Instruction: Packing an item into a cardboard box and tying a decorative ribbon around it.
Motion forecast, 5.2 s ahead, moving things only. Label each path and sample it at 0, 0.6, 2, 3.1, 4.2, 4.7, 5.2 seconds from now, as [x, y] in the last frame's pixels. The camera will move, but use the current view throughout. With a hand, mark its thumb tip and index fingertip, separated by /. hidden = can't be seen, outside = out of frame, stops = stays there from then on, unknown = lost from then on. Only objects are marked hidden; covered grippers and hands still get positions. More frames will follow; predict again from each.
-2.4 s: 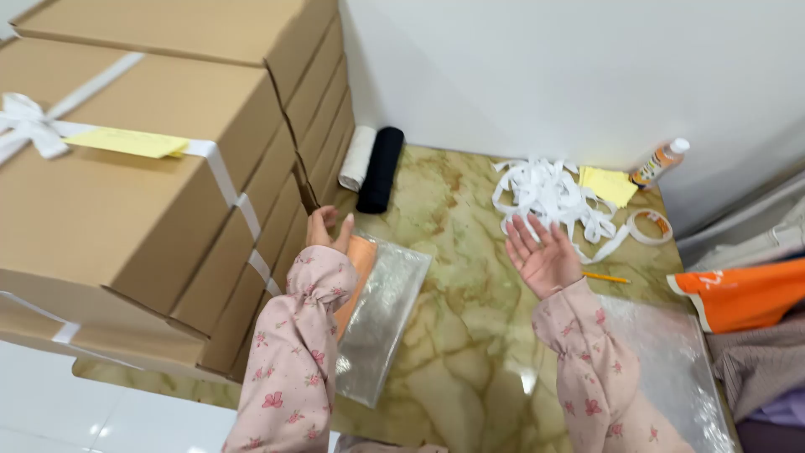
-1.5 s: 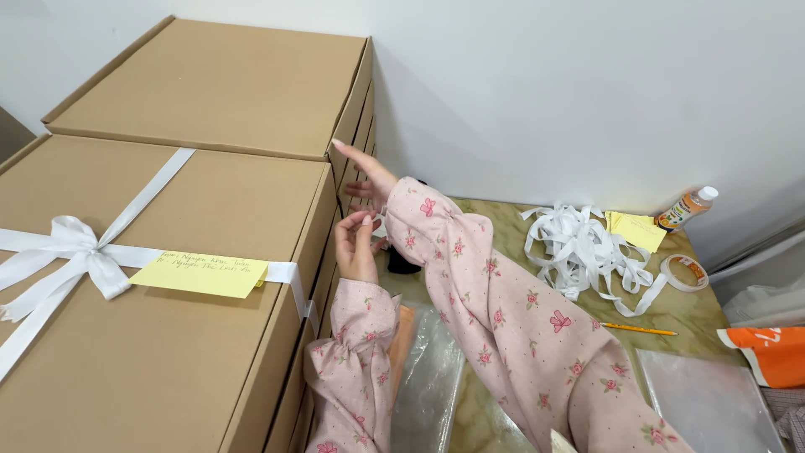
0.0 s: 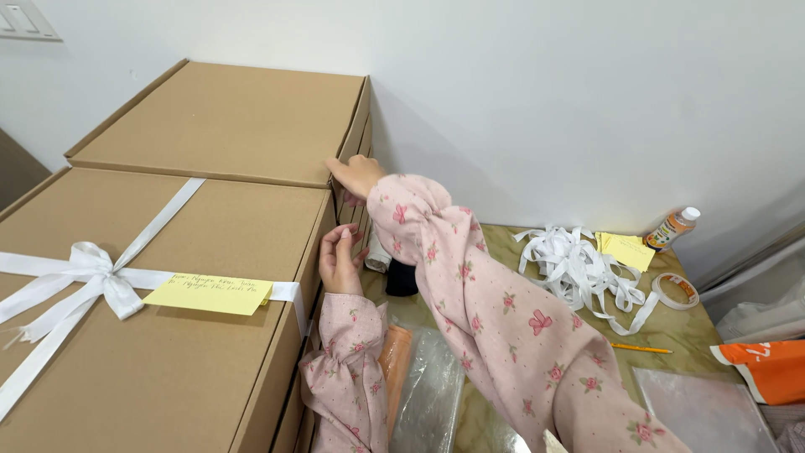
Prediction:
plain brown cardboard mailer box: [229, 125] [228, 122] [611, 296] [576, 452] outside outside [586, 350]
left hand: [347, 231]/[348, 229] [350, 230]/[352, 226] [431, 322]/[439, 312] [465, 412]/[451, 409] [449, 423]/[435, 434] [470, 357]/[452, 357] [472, 264]/[454, 264]
right hand: [327, 164]/[342, 186] [343, 148]/[348, 161] [722, 386]/[724, 417] outside outside outside/[785, 433] outside/[789, 298]

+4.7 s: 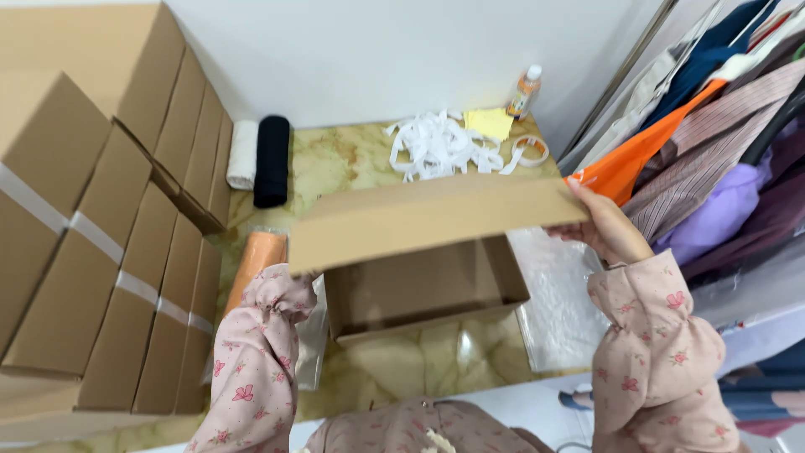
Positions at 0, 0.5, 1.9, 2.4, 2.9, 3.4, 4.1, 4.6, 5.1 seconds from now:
plain brown cardboard mailer box: [425, 258] [415, 182] [396, 187] stops
orange fabric roll in clear plastic bag: [267, 277] [267, 277] [267, 277] [259, 275] [241, 251] [220, 178] [399, 225] [410, 259] [404, 255]
left hand: [317, 216]/[311, 225] [321, 140]/[308, 146] [272, 263]/[243, 260] [285, 283]/[243, 281] [279, 277]/[244, 265] [270, 232]/[227, 221] [396, 223]/[375, 263] [417, 262]/[404, 286] [376, 261]/[373, 265]
right hand: [566, 183]/[550, 202] [553, 86]/[538, 85] [428, 180]/[423, 183] [382, 230]/[378, 233] [377, 237]/[375, 240] [400, 220]/[397, 217] [486, 211]/[470, 220] [453, 234]/[463, 229] [478, 242]/[482, 222]

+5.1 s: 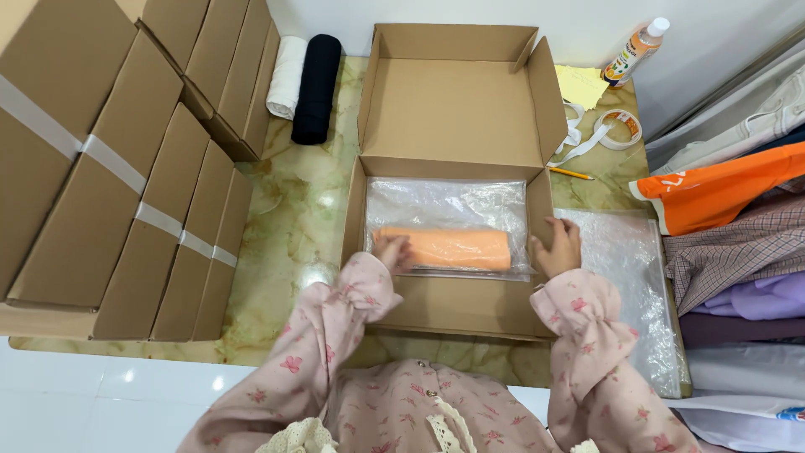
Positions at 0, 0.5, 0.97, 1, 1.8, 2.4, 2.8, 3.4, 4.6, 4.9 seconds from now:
plain brown cardboard mailer box: [453, 174] [453, 174] [453, 174] [453, 174] [451, 159] [411, 188] [398, 238] [408, 249] [403, 242] [399, 235]
left hand: [412, 237]/[408, 240] [407, 268]/[425, 232] [409, 197]/[401, 185] [398, 178]/[389, 172] [382, 125]/[360, 113] [319, 170]/[298, 152] [297, 216]/[299, 194] [311, 261]/[299, 239] [322, 281]/[308, 290] [318, 282]/[306, 291]
right hand: [531, 240]/[542, 218] [540, 250]/[539, 217] [542, 248]/[540, 219] [542, 247]/[540, 220] [543, 242]/[538, 227] [504, 200]/[501, 189] [537, 211]/[517, 199] [520, 265]/[524, 243] [488, 282]/[517, 268] [389, 316]/[386, 266]

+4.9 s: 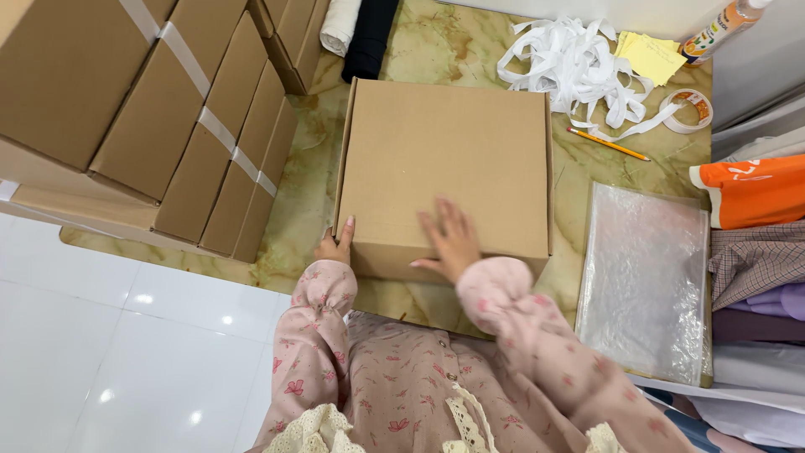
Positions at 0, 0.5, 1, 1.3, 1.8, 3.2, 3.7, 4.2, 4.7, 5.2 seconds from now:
long white ribbon: hidden hidden hidden hidden hidden [536, 64] [512, 99] [469, 180] [448, 166] [486, 173]
left hand: [351, 218]/[335, 228] [338, 219]/[332, 214] [386, 207]/[372, 182] [454, 202]/[449, 174] [356, 150]/[351, 154] [449, 128]/[445, 106] [482, 91]/[506, 125] [459, 146]/[465, 159] [412, 168]/[419, 175] [484, 170]/[475, 162]
right hand: [417, 261]/[421, 210] [443, 258]/[423, 224] [530, 203]/[549, 182] [535, 196]/[551, 183] [551, 199]/[562, 188] [518, 74]/[522, 67] [514, 127]/[506, 123] [506, 202]/[505, 214] [516, 142]/[512, 136] [510, 167]/[507, 158]

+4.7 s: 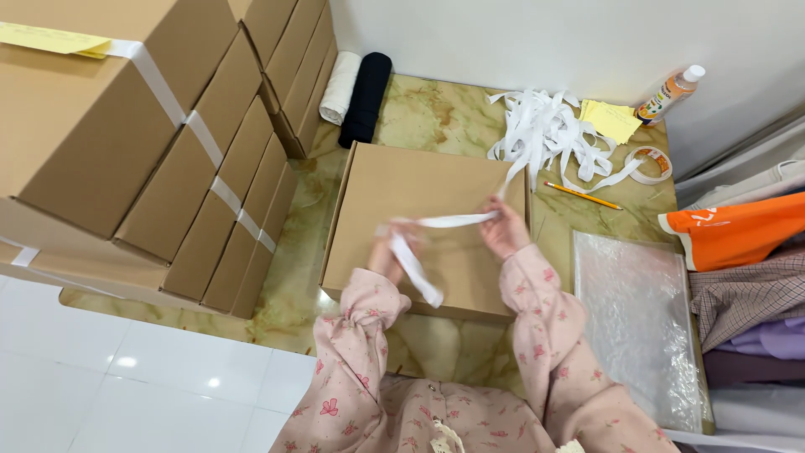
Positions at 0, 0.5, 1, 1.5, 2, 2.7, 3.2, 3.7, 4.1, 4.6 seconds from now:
long white ribbon: [434, 224] [469, 230] [456, 218] [455, 227] [469, 252] [445, 221] [469, 276] [441, 269] [446, 336] outside
left hand: [401, 227]/[407, 234] [466, 227]/[458, 219] [397, 227]/[410, 233] [439, 224]/[414, 210] [514, 266]/[506, 247] [312, 198]/[325, 202] [469, 240]/[466, 248] [402, 266]/[399, 260] [417, 343]/[415, 346] outside
right hand: [495, 200]/[491, 195] [490, 225]/[487, 216] [572, 220]/[567, 212] [570, 223]/[556, 221] [519, 245]/[514, 237] [628, 226]/[620, 215] [652, 267]/[648, 242] [560, 333]/[548, 314] [514, 411]/[495, 394] outside

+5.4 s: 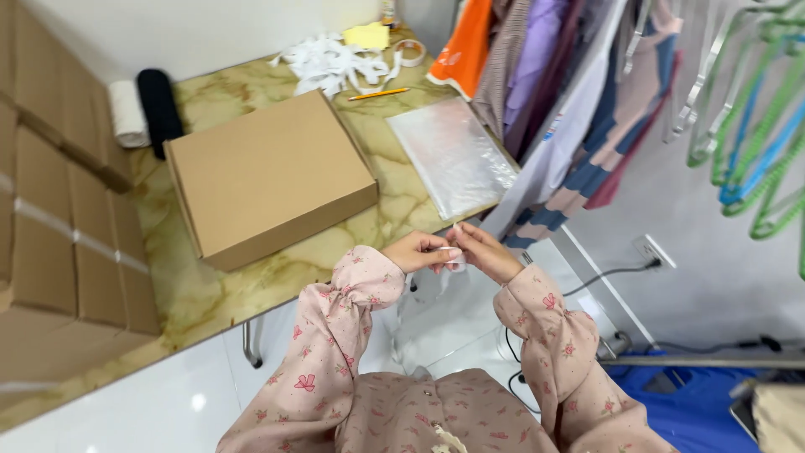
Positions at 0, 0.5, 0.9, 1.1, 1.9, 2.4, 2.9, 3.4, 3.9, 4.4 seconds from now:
plain brown cardboard mailer box: [270, 176] [270, 176] [270, 176] [270, 176] [270, 176] [270, 176] [270, 176] [272, 169] [258, 163] [212, 97]
long white ribbon: [449, 259] [389, 259] [336, 234] [300, 207] [272, 180] [272, 166] [282, 174] [285, 171] [263, 154] [315, 158]
left hand: [456, 258]/[455, 267] [351, 264]/[353, 273] [283, 260]/[277, 273] [227, 231]/[224, 247] [186, 206]/[180, 214] [191, 189]/[181, 199] [186, 201]/[194, 206] [192, 198]/[196, 207] [182, 204]/[184, 208] [167, 188]/[171, 186]
right hand: [454, 230]/[444, 238] [420, 230]/[430, 236] [384, 199]/[398, 203] [364, 170]/[378, 172] [347, 146]/[357, 144] [343, 134]/[354, 133] [364, 153]/[366, 154] [367, 156]/[370, 159] [341, 142]/[341, 144] [320, 121]/[317, 119]

